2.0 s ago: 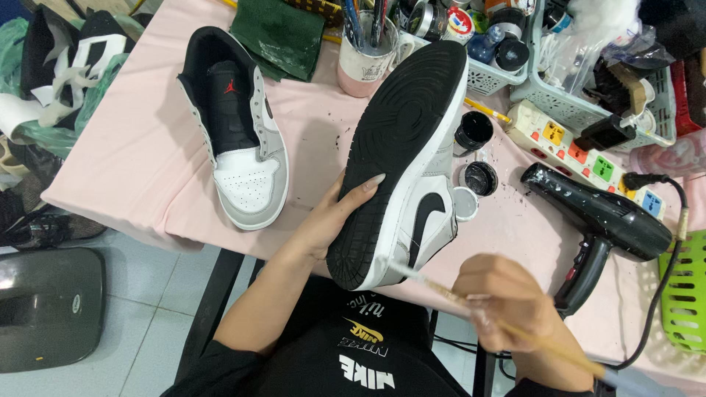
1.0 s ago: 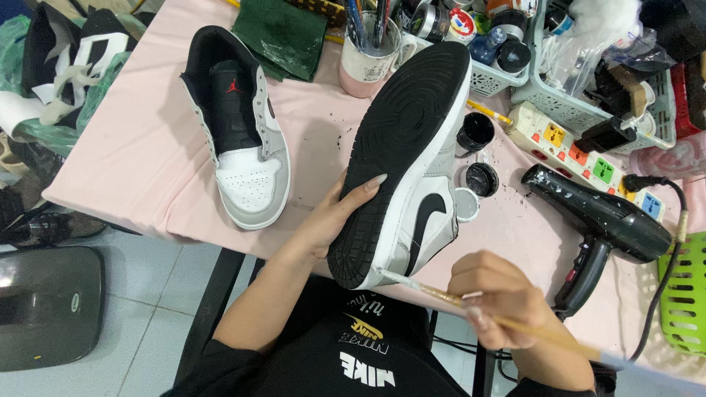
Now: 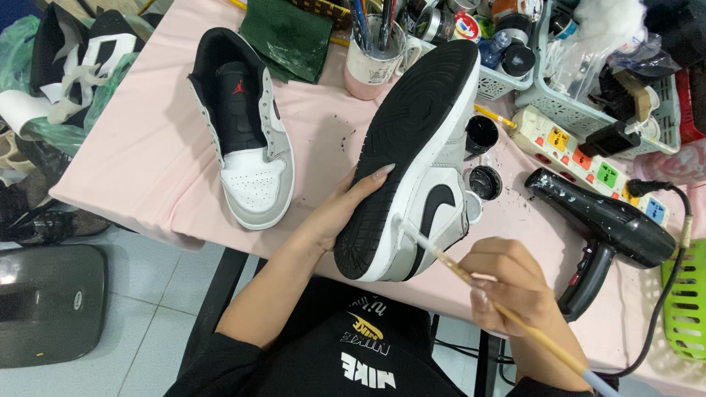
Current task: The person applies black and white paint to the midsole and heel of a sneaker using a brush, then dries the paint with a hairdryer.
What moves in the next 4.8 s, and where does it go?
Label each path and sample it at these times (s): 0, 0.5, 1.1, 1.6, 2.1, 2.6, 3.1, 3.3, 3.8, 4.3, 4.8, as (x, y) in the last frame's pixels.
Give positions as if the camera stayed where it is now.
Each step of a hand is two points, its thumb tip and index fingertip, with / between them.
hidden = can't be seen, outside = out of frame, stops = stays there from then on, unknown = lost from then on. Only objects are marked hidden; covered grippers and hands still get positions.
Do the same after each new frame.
wooden paintbrush with blue end: (512, 316) (509, 320) (516, 325) (534, 310) (541, 307) (542, 304) (540, 307) (540, 302) (530, 288) (514, 309) (501, 318)
right hand: (469, 280)/(482, 288) (470, 296)/(483, 297) (469, 295)/(476, 296) (486, 280)/(497, 285) (479, 274)/(503, 278) (480, 274)/(500, 274) (481, 275)/(502, 276) (484, 268)/(506, 273) (490, 249)/(519, 259) (476, 264)/(496, 271) (472, 283)/(485, 297)

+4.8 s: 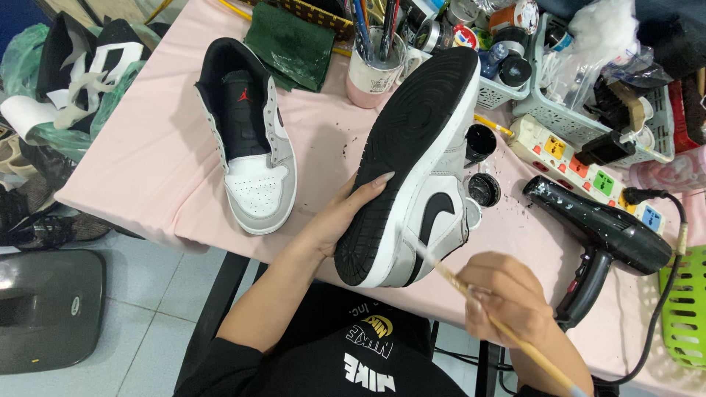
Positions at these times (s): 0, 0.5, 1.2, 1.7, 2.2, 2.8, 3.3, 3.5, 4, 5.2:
grey and white sneaker with black sole: (413, 172) (414, 171) (417, 179) (416, 182) (415, 189) (413, 190) (410, 194) (409, 196) (406, 200) (400, 204)
wooden paintbrush with blue end: (499, 324) (499, 326) (521, 294) (546, 306) (518, 292) (523, 317) (566, 301) (569, 290) (565, 276) (600, 259)
left hand: (381, 182)/(394, 174) (381, 181)/(393, 173) (384, 191)/(393, 181) (383, 193)/(392, 183) (384, 198)/(392, 189) (382, 199)/(389, 188) (379, 202)/(384, 191) (376, 205)/(382, 193) (372, 209)/(376, 197) (367, 212)/(369, 206)
right hand: (470, 290)/(484, 303) (461, 278)/(480, 298) (493, 256)/(508, 264) (486, 274)/(505, 273) (493, 247)/(504, 272) (480, 271)/(489, 287) (507, 248)/(528, 255) (522, 237)/(556, 249) (532, 224)/(551, 233) (552, 192)/(581, 206)

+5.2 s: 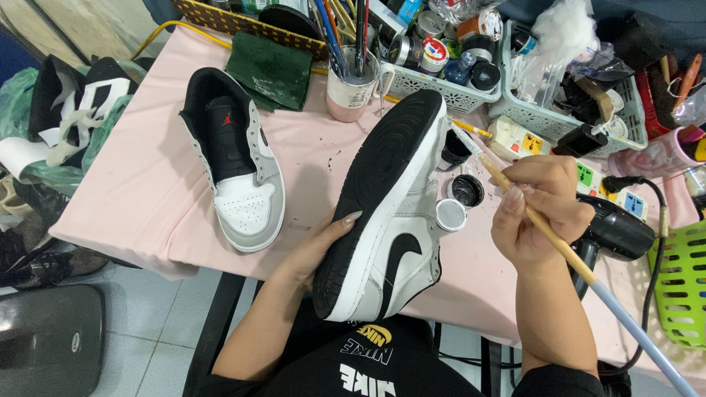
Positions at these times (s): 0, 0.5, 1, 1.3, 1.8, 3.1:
grey and white sneaker with black sole: (385, 210) (383, 209) (377, 196) (375, 202) stops
wooden paintbrush with blue end: (555, 239) (513, 295) (564, 226) (513, 247) (486, 234) (472, 238)
black hairdryer: (588, 223) (588, 223) (588, 223) (588, 223) (588, 223) (641, 220)
left hand: (352, 219)/(356, 214) (349, 215)/(360, 211) (342, 201)/(367, 209) (345, 204)/(366, 207) (342, 205)/(359, 203) (347, 200)/(368, 206)
right hand: (516, 183)/(541, 194) (462, 242)/(485, 247) (557, 206)/(568, 212) (508, 223)/(509, 202) (480, 214)/(489, 200) (597, 266)/(625, 266)

